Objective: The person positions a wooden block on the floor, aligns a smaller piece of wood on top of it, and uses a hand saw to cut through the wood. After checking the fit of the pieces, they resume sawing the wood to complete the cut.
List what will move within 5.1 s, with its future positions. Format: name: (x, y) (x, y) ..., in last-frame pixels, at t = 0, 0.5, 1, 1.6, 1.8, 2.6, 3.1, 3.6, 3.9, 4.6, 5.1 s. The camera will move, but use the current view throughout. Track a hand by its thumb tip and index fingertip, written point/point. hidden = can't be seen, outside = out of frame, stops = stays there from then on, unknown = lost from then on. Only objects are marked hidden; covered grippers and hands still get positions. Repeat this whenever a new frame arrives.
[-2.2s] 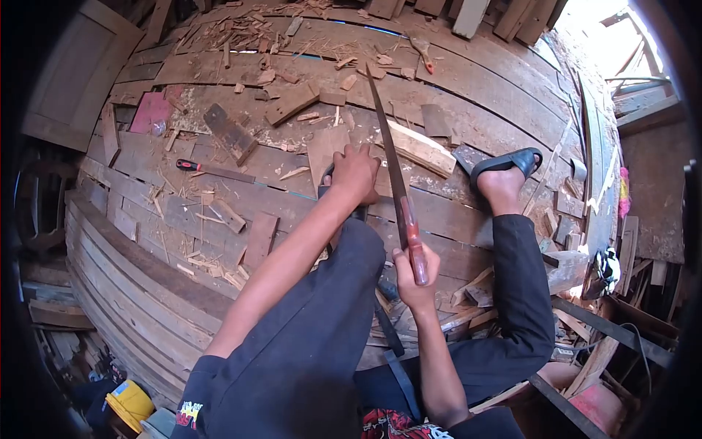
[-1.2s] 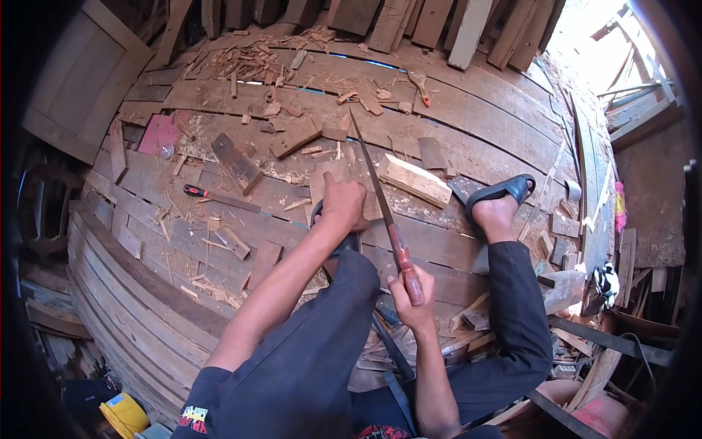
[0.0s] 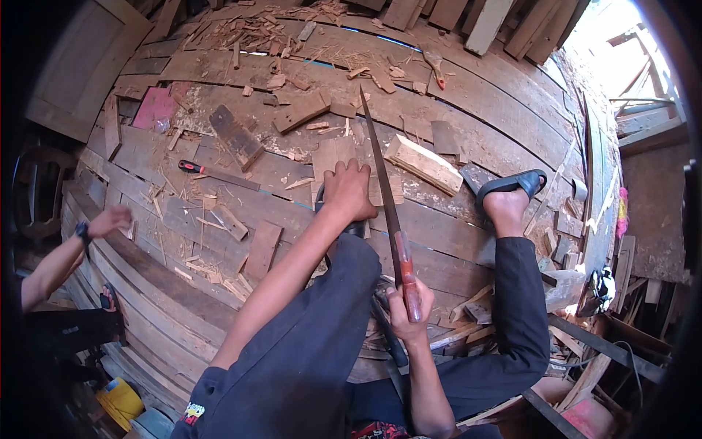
hand saw with reddish wooden handle: (391, 211) (389, 206) (391, 200) (386, 220) (384, 222) (399, 239) (397, 240) (399, 243) (390, 178) (394, 223) (390, 216)
right hand: (388, 287)/(397, 297) (385, 280)/(394, 290) (386, 274)/(394, 283) (379, 296)/(387, 308) (379, 299)/(386, 309) (396, 313)/(403, 322) (394, 311)/(402, 320) (396, 322)/(400, 322) (387, 243)/(393, 254) (391, 303)/(400, 312) (387, 295)/(393, 305)

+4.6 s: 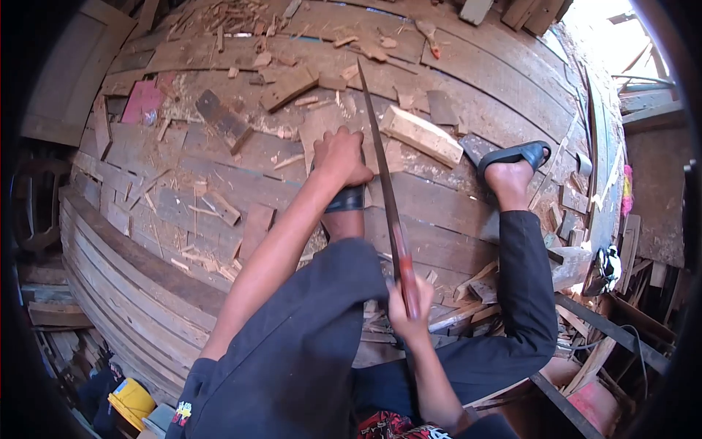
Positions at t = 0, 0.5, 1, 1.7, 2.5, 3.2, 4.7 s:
hand saw with reddish wooden handle: (389, 198) (385, 190) (392, 169) (398, 157) (418, 199) (397, 200) (396, 215)
small thin piece of wood: (383, 157) (382, 157) (384, 170) (375, 151) (393, 182) stops
left hand: (364, 173)/(356, 143) (364, 172)/(356, 145) (370, 181)/(367, 146) (377, 173)/(364, 137) (377, 195)/(361, 155) (371, 192)/(361, 157) (370, 191)/(360, 160)
right hand: (390, 285)/(399, 294) (384, 276)/(392, 286) (390, 234)/(399, 249) (407, 219)/(408, 232) (420, 265)/(417, 273) (398, 279)/(402, 284) (396, 283)/(394, 288)

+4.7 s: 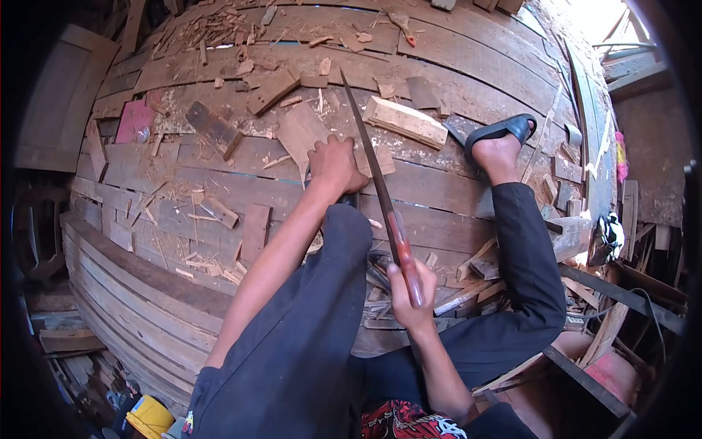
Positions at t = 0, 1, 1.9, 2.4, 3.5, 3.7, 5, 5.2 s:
hand saw with reddish wooden handle: (383, 194) (388, 196) (379, 188) (376, 172) (389, 193) (387, 192) (407, 226) (406, 221)
wide flat wooden block: (303, 132) (303, 132) (303, 132) (303, 132) (291, 122) (299, 118) (333, 145) (333, 145)
small thin piece of wood: (373, 161) (364, 156) (362, 160) (366, 156) (373, 145) (373, 145) (394, 186) (377, 197)
left hand: (358, 178)/(346, 149) (357, 163)/(345, 136) (357, 164)/(345, 139) (356, 165)/(345, 137) (306, 119)/(266, 109) (314, 119)/(273, 101) (377, 178)/(360, 148) (379, 209)/(370, 171)
right hand: (390, 261)/(390, 266) (397, 263)/(403, 268) (384, 253)/(396, 249) (382, 244)/(397, 243) (397, 282)/(412, 278) (393, 285)/(409, 280) (402, 307)/(416, 303) (418, 300)/(430, 298)

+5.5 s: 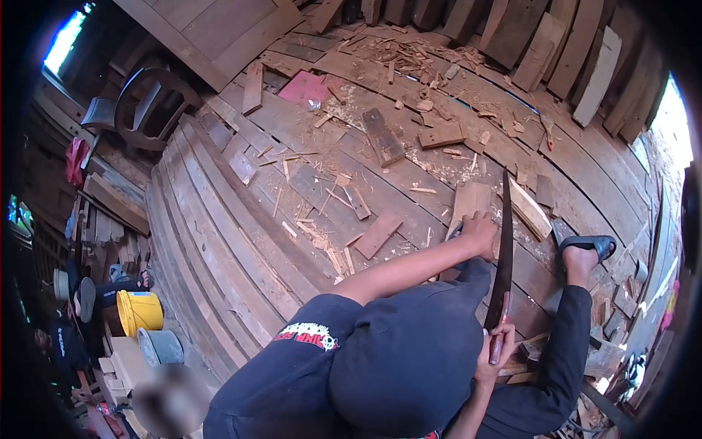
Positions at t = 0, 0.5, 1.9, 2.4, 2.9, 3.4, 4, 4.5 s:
hand saw with reddish wooden handle: (503, 270) (510, 272) (510, 291) (511, 277) (507, 274) (514, 271) (510, 287) (519, 289)
small thin piece of wood: (499, 248) (515, 246) (521, 238) (522, 240) (522, 236) (522, 234) (524, 234) (528, 232)
left hand: (485, 256)/(489, 231) (489, 262)/(493, 234) (489, 250)/(492, 221) (489, 249)/(492, 223) (491, 248)/(492, 218) (491, 247)/(492, 217) (490, 247)/(493, 218) (493, 242)/(493, 212)
right hand: (484, 331)/(493, 334) (480, 331)/(492, 335) (478, 359)/(492, 364) (481, 341)/(493, 345) (474, 338)/(489, 341) (484, 332)/(498, 337) (477, 350)/(491, 354) (488, 361)/(502, 359)

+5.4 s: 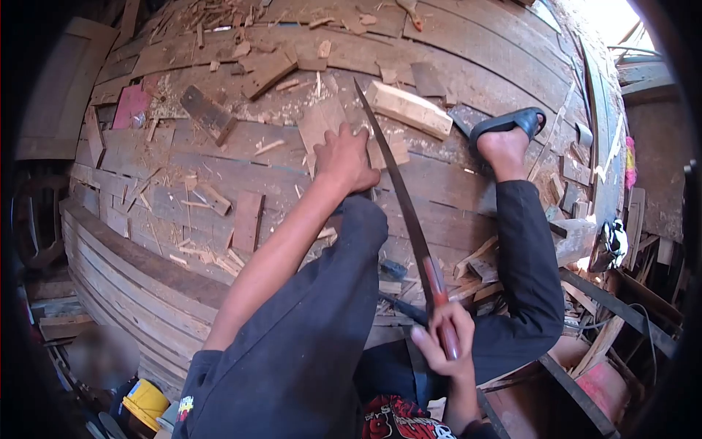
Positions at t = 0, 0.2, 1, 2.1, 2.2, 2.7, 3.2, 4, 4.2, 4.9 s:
hand saw with reddish wooden handle: (414, 225) (401, 205) (394, 191) (409, 220) (399, 186) (404, 199) (406, 206) (406, 192) (399, 201) (410, 218)
right hand: (410, 325)/(433, 326) (398, 308)/(422, 308) (390, 289)/(412, 289) (399, 309)/(420, 308) (393, 283)/(414, 284) (396, 295)/(418, 295) (400, 299)/(422, 301) (400, 285)/(421, 285) (389, 285)/(410, 286) (398, 306)/(420, 305)

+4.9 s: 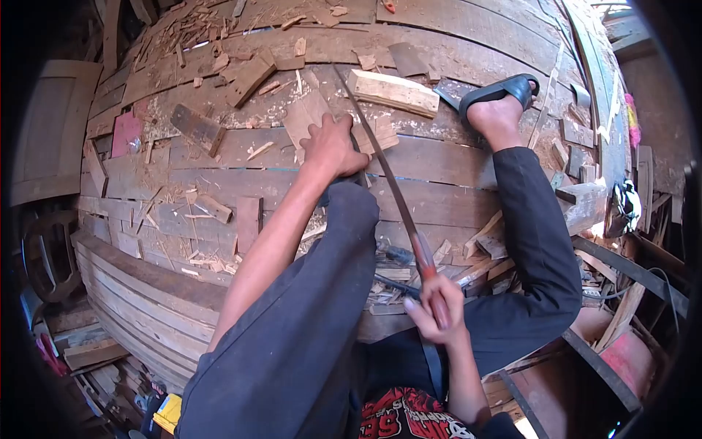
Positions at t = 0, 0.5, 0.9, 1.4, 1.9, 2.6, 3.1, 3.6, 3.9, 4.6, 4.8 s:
hand saw with reddish wooden handle: (399, 200) (399, 198) (394, 194) (374, 156) (373, 141) (376, 186) (393, 202) (396, 191) (377, 158) (395, 201) (373, 146)
small thin piece of wood: (376, 135) (375, 134) (375, 134) (375, 134) (375, 133) (368, 121) (369, 128) stops
left hand: (360, 160)/(345, 125) (360, 158)/(345, 122) (358, 159)/(346, 123) (359, 159)/(346, 124) (358, 157)/(345, 123) (356, 146)/(339, 114) (356, 153)/(339, 117) stops
right hand: (398, 293)/(421, 289) (404, 291)/(425, 292) (399, 290)/(420, 290) (382, 245)/(404, 245) (380, 232)/(403, 232) (381, 290)/(399, 286) (395, 317)/(417, 302) (400, 298)/(420, 292) (386, 257)/(406, 256) (407, 296)/(422, 297) (392, 238)/(405, 235)

